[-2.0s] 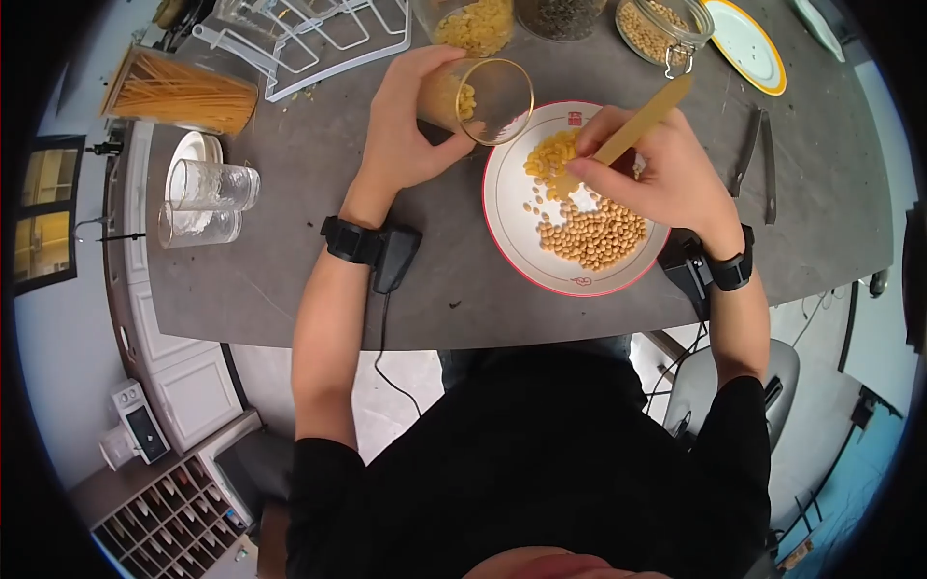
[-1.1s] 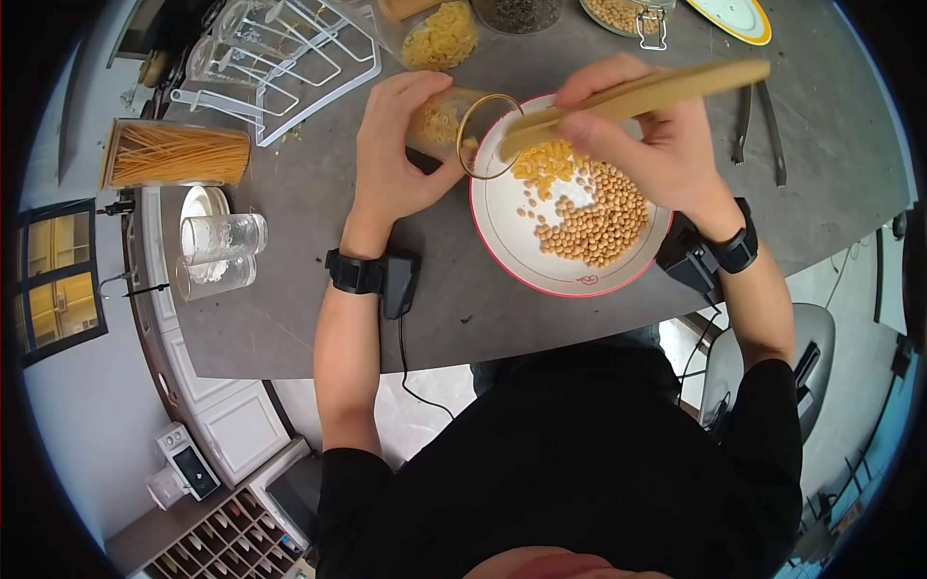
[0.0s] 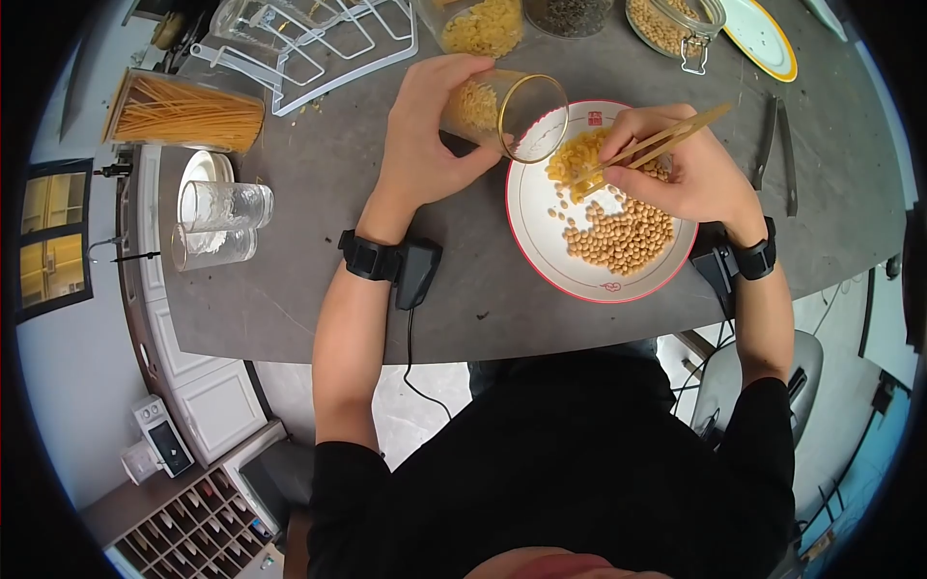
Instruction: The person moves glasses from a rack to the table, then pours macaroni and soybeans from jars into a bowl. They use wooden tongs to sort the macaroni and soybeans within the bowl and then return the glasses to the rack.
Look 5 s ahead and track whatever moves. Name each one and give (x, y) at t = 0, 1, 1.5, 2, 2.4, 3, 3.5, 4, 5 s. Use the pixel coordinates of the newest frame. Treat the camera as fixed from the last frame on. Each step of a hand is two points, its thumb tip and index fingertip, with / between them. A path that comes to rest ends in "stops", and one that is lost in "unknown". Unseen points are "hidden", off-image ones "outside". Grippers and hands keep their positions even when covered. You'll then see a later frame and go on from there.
wooden tongs: (650, 148) (648, 137) (636, 148) (669, 126) (647, 149) (646, 157) (678, 110) (670, 128) (652, 142)
right hand: (613, 173)/(618, 163) (607, 163)/(605, 144) (599, 183)/(601, 163) (627, 146)/(617, 123) (610, 181)/(610, 167) (606, 185)/(609, 170) (629, 128)/(623, 107) (626, 157)/(637, 147) (609, 170)/(617, 155)

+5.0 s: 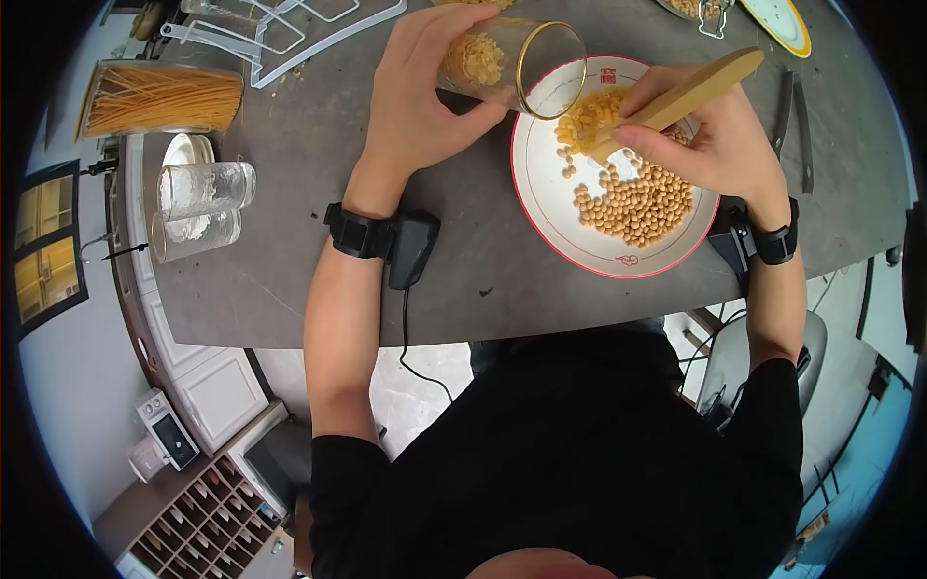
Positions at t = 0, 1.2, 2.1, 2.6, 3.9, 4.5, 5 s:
wooden tongs: (675, 104) (677, 131) (679, 140) (718, 121) (719, 114) (692, 130) (688, 136)
left hand: (512, 93)/(497, 12) (513, 93)/(497, 13) (514, 94)/(498, 13) (517, 96)/(506, 15) (523, 98)/(519, 19) (520, 96)/(510, 15) (521, 97)/(511, 15)
right hand: (628, 132)/(636, 116) (616, 156)/(631, 127) (616, 165)/(632, 143) (648, 120)/(650, 101) (654, 125)/(654, 109) (634, 149)/(636, 126) (631, 155)/(635, 132)

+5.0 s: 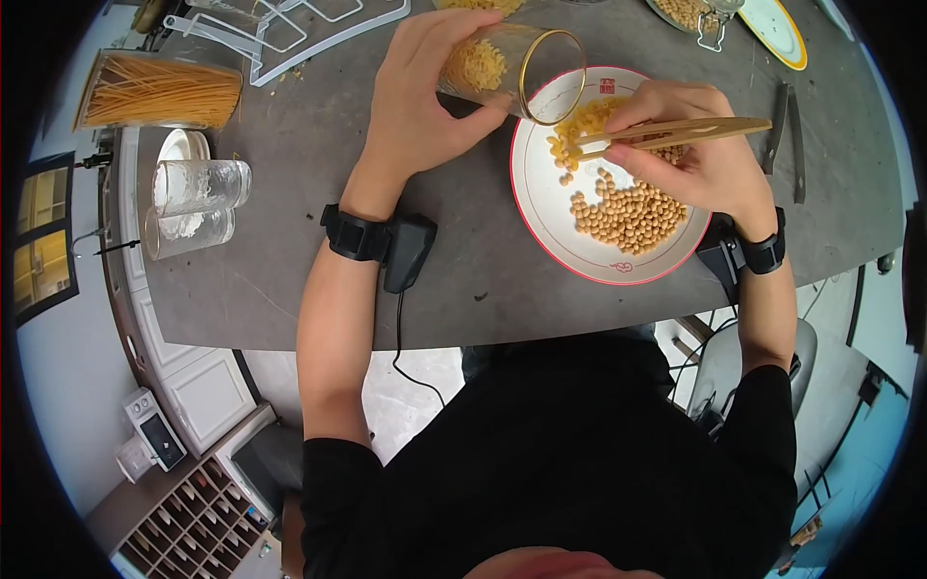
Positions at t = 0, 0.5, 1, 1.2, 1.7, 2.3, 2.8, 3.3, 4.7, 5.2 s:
wooden tongs: (672, 135) (710, 110) (663, 133) (657, 140) (663, 139) (679, 131) (705, 134) (654, 144) (672, 144) (668, 143)
right hand: (615, 154)/(619, 132) (651, 115)/(645, 91) (600, 152)/(603, 123) (598, 159)/(599, 132) (600, 157)/(604, 131) (613, 146)/(614, 129) (633, 144)/(637, 120) (592, 164)/(594, 144) (620, 165)/(625, 149) (609, 168)/(614, 150)

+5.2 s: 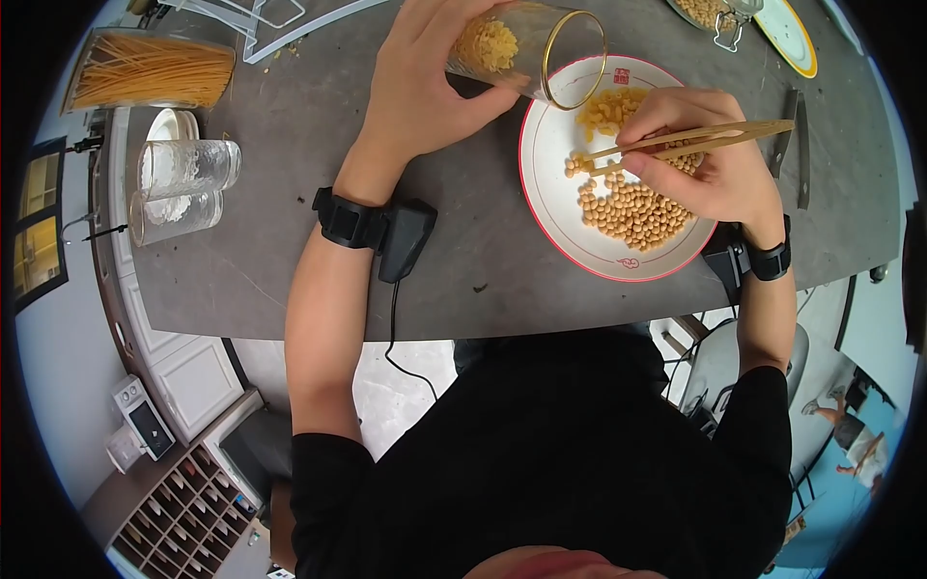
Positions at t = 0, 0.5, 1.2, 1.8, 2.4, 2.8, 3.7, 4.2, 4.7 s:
gold-rimmed drinking glass: (530, 49) (530, 51) (520, 40) (466, 7) outside (455, 3) (474, 2) outside outside
wooden tongs: (688, 142) (702, 147) (688, 127) (545, 166) (536, 153) (549, 141) (533, 208) (512, 129) (508, 93)
left hand: (514, 74)/outside (513, 73)/outside (503, 66)/outside (474, 37)/outside (463, 33)/outside (466, 40)/outside (478, 39)/outside (469, 32)/outside (444, 10)/outside
right hand: (626, 162)/(632, 144) (638, 163)/(640, 145) (628, 149)/(626, 123) (507, 178)/(496, 150) (514, 165)/(498, 148) (532, 143)/(511, 128) (507, 202)/(494, 193) (480, 148)/(473, 120) (474, 112)/(468, 85)

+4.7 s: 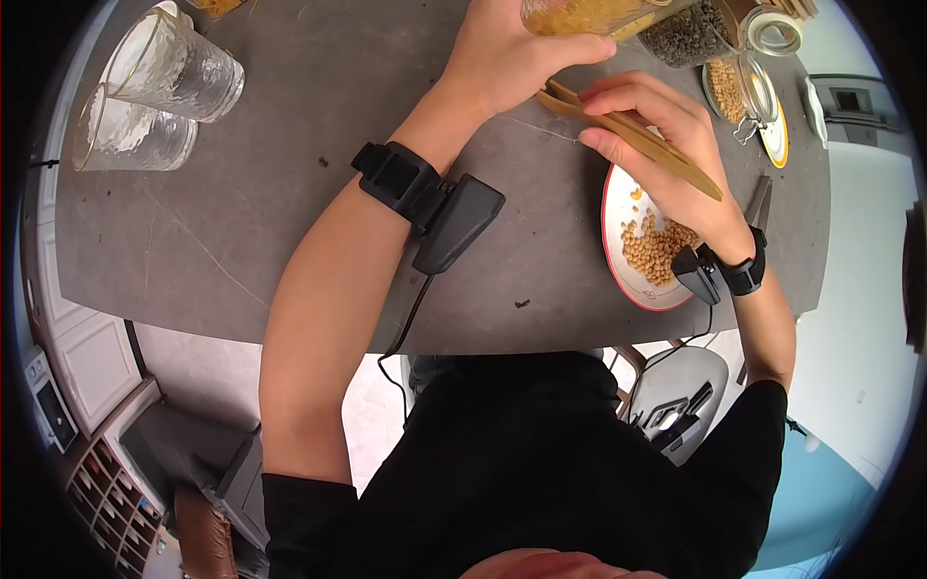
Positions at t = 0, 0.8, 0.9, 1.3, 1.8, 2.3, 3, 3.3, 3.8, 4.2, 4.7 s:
gold-rimmed drinking glass: (597, 14) (601, 2) (600, 1) (604, 6) (630, 68) (629, 93) (630, 107) stops
wooden tongs: (634, 136) (638, 123) (637, 123) (805, 159) (839, 169) (739, 200) (729, 204) (734, 202) (757, 188) (731, 208) (764, 215)
left hand: (612, 38)/outside (613, 41)/outside (616, 42)/outside (611, 61)/outside (605, 99)/(623, 17) (606, 108)/(639, 39) (605, 116)/(650, 58) (606, 116)/(653, 62) (605, 116)/(656, 70) (605, 111)/(650, 56) (604, 115)/(657, 65)
right hand: (593, 138)/(597, 111) (596, 116)/(596, 99) (596, 117)/(596, 100) (785, 133)/(785, 121) (838, 143)/(823, 130) (704, 202)/(710, 180) (692, 202)/(701, 183) (697, 196)/(703, 180) (735, 188)/(745, 166) (692, 203)/(704, 190) (725, 209)/(739, 191)

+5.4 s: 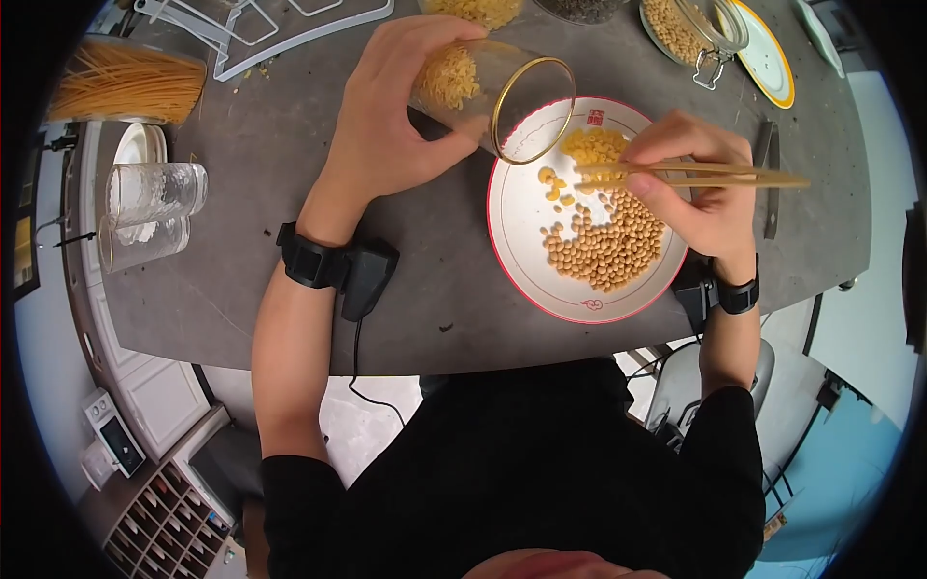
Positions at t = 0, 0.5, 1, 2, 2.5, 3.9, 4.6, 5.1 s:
gold-rimmed drinking glass: (492, 96) (496, 97) (499, 102) (504, 110) (495, 95) stops
wooden tongs: (692, 175) (668, 189) (702, 174) (697, 168) (663, 188) (656, 180) (697, 159) (692, 175)
left hand: (474, 114)/(481, 37) (475, 114)/(483, 38) (475, 114)/(487, 41) (474, 116)/(497, 48) (474, 112)/(482, 35) (475, 115)/(478, 33) (488, 122)/(495, 38) (479, 117)/(482, 31)
right hand: (626, 183)/(635, 166) (608, 206)/(618, 184) (642, 177)/(654, 147) (653, 170)/(667, 136) (602, 204)/(612, 182) (595, 195)/(604, 166) (679, 175)/(690, 132) (633, 185)/(642, 173)

